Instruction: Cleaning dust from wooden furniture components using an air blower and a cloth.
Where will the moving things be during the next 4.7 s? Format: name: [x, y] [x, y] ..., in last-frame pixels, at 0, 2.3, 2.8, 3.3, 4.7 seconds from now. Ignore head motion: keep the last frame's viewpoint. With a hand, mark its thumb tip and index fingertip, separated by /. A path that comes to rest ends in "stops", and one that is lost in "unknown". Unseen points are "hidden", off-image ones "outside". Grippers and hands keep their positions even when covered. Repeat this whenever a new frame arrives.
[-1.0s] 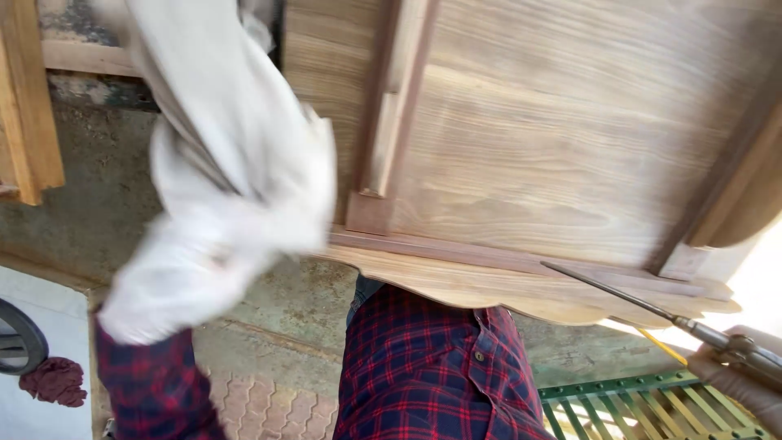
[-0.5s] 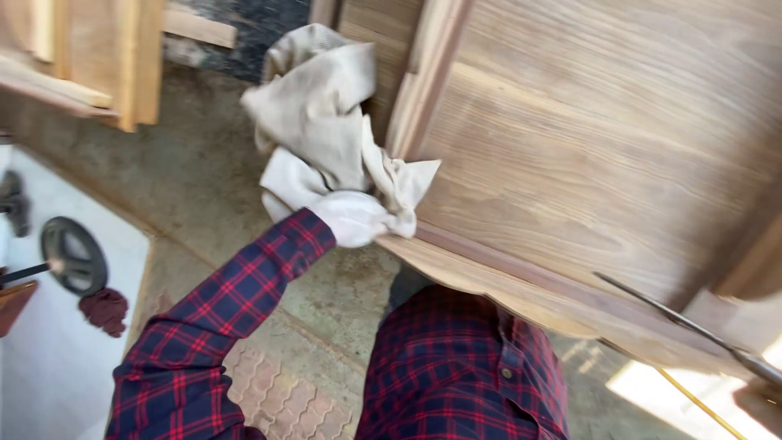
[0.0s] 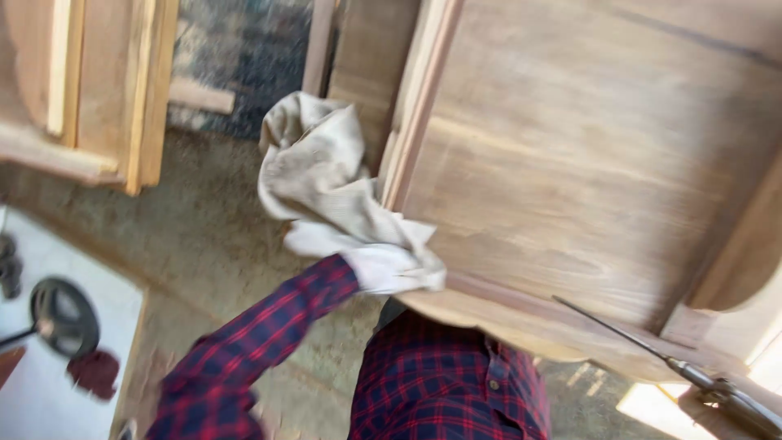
off-white cloth: [332, 181] [328, 134] stops
metal air blow gun with yellow hose: [699, 379] outside outside outside outside
right hand: [781, 370]/[761, 372] outside outside outside outside

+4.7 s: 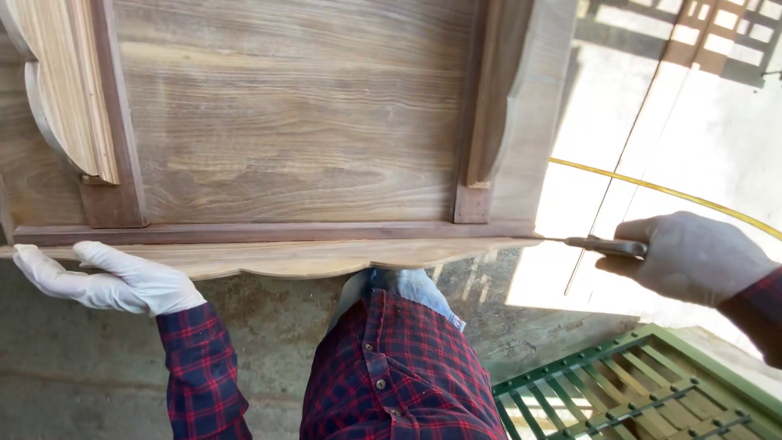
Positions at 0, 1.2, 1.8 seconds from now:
metal air blow gun with yellow hose: [596, 246] [606, 159] [635, 221]
left hand: [82, 247]/[27, 250] [358, 283]/[304, 325] [384, 294]/[334, 334]
right hand: [599, 268]/[616, 268] [605, 171]/[598, 163] [648, 225]/[648, 218]

